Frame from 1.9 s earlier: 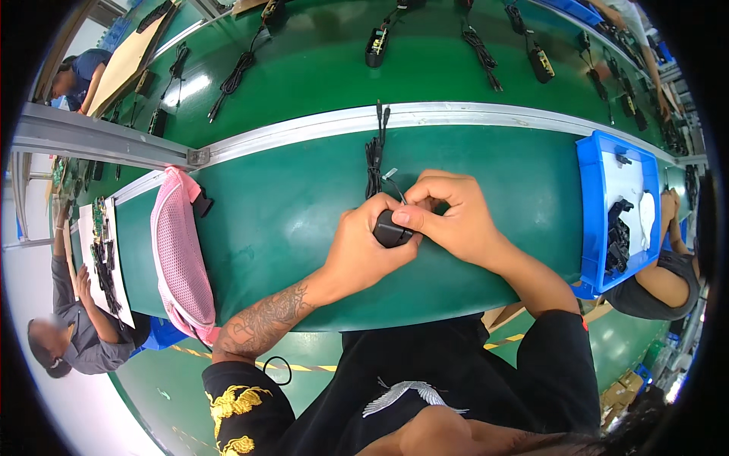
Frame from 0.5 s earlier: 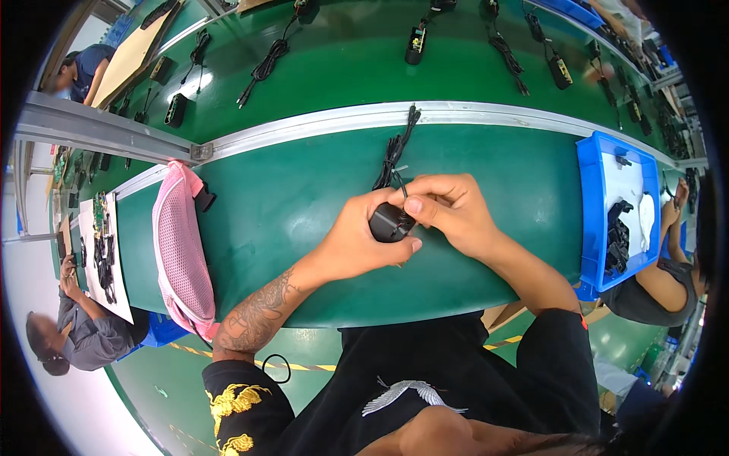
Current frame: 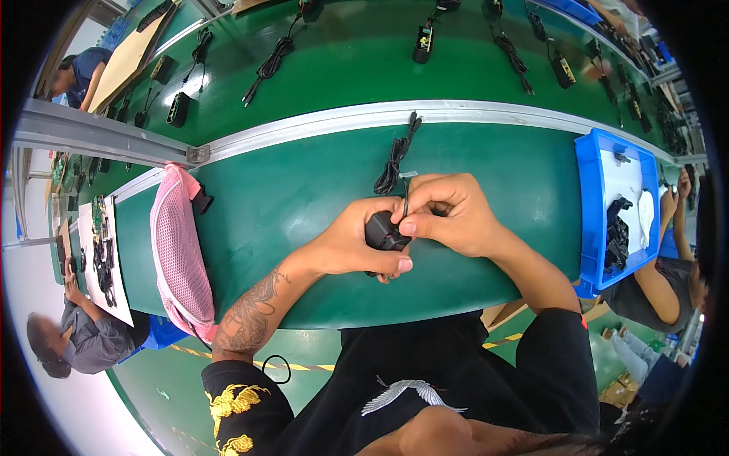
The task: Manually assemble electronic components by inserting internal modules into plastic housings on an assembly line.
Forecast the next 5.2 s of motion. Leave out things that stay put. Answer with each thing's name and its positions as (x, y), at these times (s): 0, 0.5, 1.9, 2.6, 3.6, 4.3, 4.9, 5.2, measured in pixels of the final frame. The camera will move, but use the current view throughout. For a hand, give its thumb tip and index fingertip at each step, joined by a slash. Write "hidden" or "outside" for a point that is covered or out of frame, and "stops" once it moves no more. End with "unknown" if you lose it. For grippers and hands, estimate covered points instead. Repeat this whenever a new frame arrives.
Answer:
black power adapter with bundled cable: (385, 231) (380, 228) (367, 237) (374, 214) (420, 39) stops
black adapter housing with circuit board and cable: (424, 43) (424, 43) (424, 43) (424, 43) hidden (508, 56) (390, 217) (388, 209)
left hand: (410, 265)/(405, 237) (407, 253)/(401, 231) (395, 238)/(398, 203) (381, 207)/(390, 176) (407, 207)/(408, 189) (407, 211)/(409, 196) (393, 188)/(416, 188) (411, 221)/(418, 212)
right hand: (404, 226)/(399, 222) (398, 227)/(401, 221) (376, 279)/(370, 230) (384, 237)/(373, 194) (473, 45)/(480, 31) (504, 65)/(512, 50) (396, 239)/(400, 208) (408, 234)/(415, 193)

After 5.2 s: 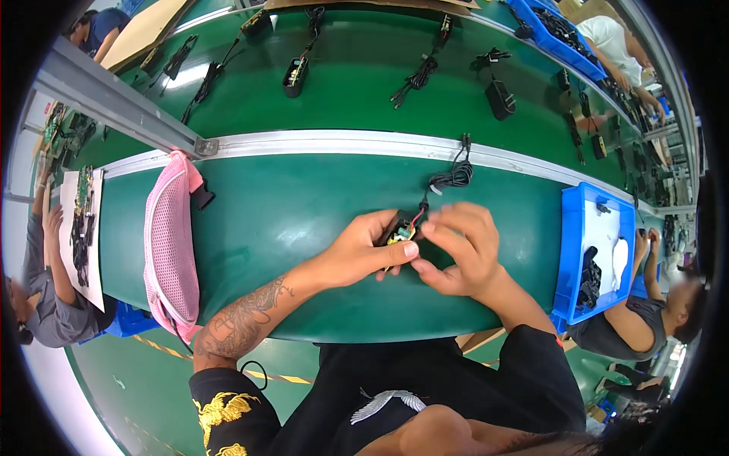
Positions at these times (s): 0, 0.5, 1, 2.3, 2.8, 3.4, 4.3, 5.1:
black adapter housing with circuit board and cable: (398, 234) (389, 232) (390, 236) (388, 248) (389, 244) (381, 249) (363, 216) (346, 213)
black adapter cover with plug prongs: (603, 209) (603, 209) (603, 209) (603, 209) (603, 209) (603, 209) hidden (504, 205)
left hand: (416, 247)/(418, 240) (412, 253)/(401, 247) (410, 256)/(408, 234) (394, 255)/(396, 260) (398, 256)/(402, 246) (402, 257)/(399, 237) (379, 224)/(374, 199) (362, 214)/(355, 193)
right hand: (411, 259)/(426, 223) (440, 247)/(440, 226) (425, 242)/(426, 232) (415, 257)/(413, 250) (416, 249)/(414, 240) (419, 242)/(415, 232) (564, 228)/(569, 224) (522, 224)/(518, 211)

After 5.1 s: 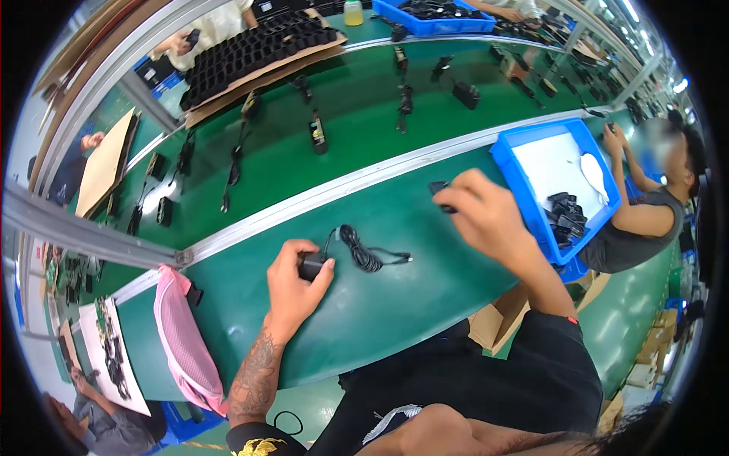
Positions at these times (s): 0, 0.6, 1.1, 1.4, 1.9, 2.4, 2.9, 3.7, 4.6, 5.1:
black adapter housing with circuit board and cable: (311, 266) (303, 260) (300, 263) (303, 269) (309, 277) (312, 276) (309, 274) (304, 276) (295, 272) (295, 271)
black adapter cover with plug prongs: (442, 196) (393, 211) (324, 227) (341, 240) (342, 257) (341, 260) (339, 260) (331, 259) (311, 249) (310, 249)
left hand: (325, 261)/(311, 247) (314, 258)/(303, 245) (306, 253)/(306, 233) (305, 256)/(310, 243) (322, 276)/(317, 259) (327, 279)/(324, 262) (322, 279)/(325, 245) (316, 275)/(318, 259) (302, 264)/(303, 245) (302, 263)/(304, 242)
right hand: (462, 203)/(448, 194) (413, 227)/(402, 207) (336, 245)/(320, 214) (337, 257)/(327, 229) (337, 267)/(323, 249) (337, 270)/(330, 255) (334, 268)/(327, 254) (325, 271)/(321, 249) (320, 261)/(309, 237) (318, 257)/(310, 236)

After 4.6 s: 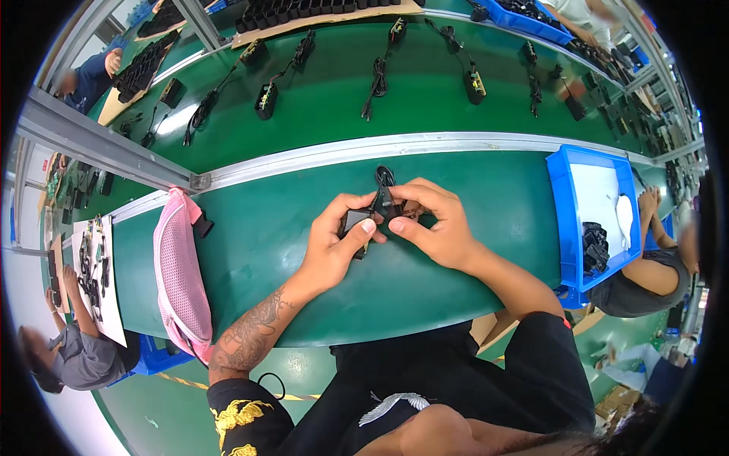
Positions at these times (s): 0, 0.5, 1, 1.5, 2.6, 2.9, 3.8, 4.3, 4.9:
black adapter housing with circuit board and cable: (357, 229) (356, 229) (357, 226) (349, 222) (355, 225) (352, 228) (350, 232) (349, 230) (340, 222)
black adapter cover with plug prongs: (391, 209) (388, 207) (387, 206) (384, 223) (371, 226) (368, 230) (364, 250) (363, 246) hidden
left hand: (370, 223)/(373, 199) (371, 221)/(375, 197) (371, 218)/(374, 193) (357, 206)/(359, 185) (363, 211)/(362, 187) (366, 215)/(361, 191) (368, 229)/(362, 206) (357, 222)/(358, 216) (369, 217)/(354, 201)
right hand: (394, 224)/(388, 193) (393, 219)/(387, 191) (394, 220)/(387, 192) (388, 224)/(377, 212) (375, 235)/(367, 217) (372, 242)/(367, 225) (354, 273)/(347, 231) (357, 264)/(347, 243) (361, 249)/(352, 237)

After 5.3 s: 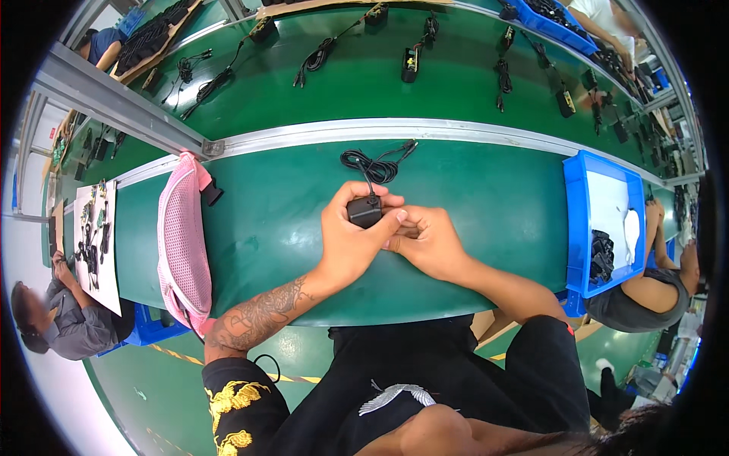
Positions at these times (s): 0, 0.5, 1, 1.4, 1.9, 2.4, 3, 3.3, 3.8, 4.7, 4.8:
black adapter housing with circuit board and cable: (364, 213) (363, 220) (372, 232) (376, 236) (381, 223) (436, 131) (509, 77) (527, 78) stops
black adapter housing with circuit board and cable: (410, 64) (410, 64) (410, 64) (410, 64) (410, 64) (410, 64) (410, 64) (471, 68) (379, 206) (376, 213) (375, 213)
left hand: (400, 213)/(382, 194) (389, 216)/(380, 196) (394, 233)/(399, 210) (395, 235)/(407, 219) (400, 233)/(405, 206) (365, 184)/(373, 162) (390, 208)/(396, 190) (388, 205)/(394, 190) (373, 189)/(392, 188) (380, 225)/(392, 213) (380, 223)/(393, 213)
right hand: (380, 237)/(376, 226) (383, 252)/(376, 237) (377, 284)/(362, 230) (377, 282)/(360, 235) (376, 268)/(369, 219) (439, 137)/(422, 129) (507, 85)/(522, 81) (467, 82)/(475, 67) (387, 222)/(389, 188) (403, 227)/(404, 221) (402, 223)/(403, 216)

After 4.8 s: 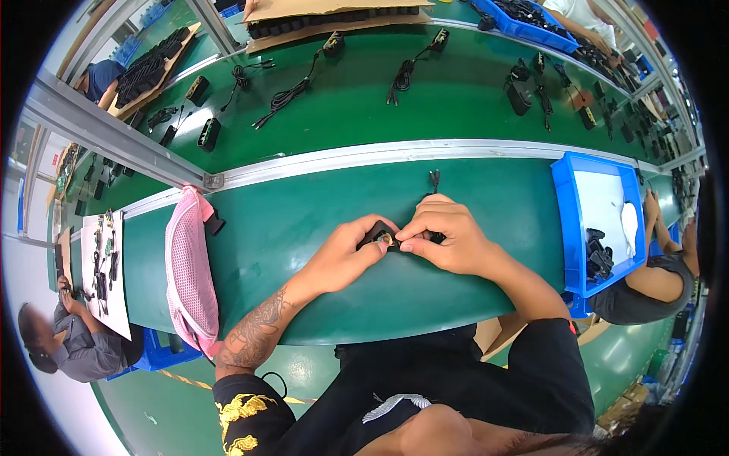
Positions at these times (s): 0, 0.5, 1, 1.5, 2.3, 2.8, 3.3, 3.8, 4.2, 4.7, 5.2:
black adapter housing with circuit board and cable: (378, 238) (379, 244) (379, 248) (381, 262) (374, 268) (375, 272) (377, 275) (369, 244) (366, 237) (365, 230) (365, 242)
left hand: (384, 246)/(396, 235) (385, 252)/(391, 249) (384, 255)/(383, 242) (389, 256)/(397, 264) (390, 252)/(400, 272) (386, 252)/(398, 285) (390, 259)/(398, 286) (380, 253)/(382, 240) (367, 241)/(369, 221) (360, 233)/(367, 208) (360, 243)/(371, 219)
right hand: (405, 245)/(406, 239) (405, 252)/(406, 245) (402, 251)/(403, 246) (403, 250)/(402, 241) (405, 253)/(403, 247) (405, 255)/(398, 246) (408, 258)/(401, 253) (401, 246)/(393, 237) (401, 245)/(393, 238) (462, 305)/(441, 303) (455, 392)/(437, 412)

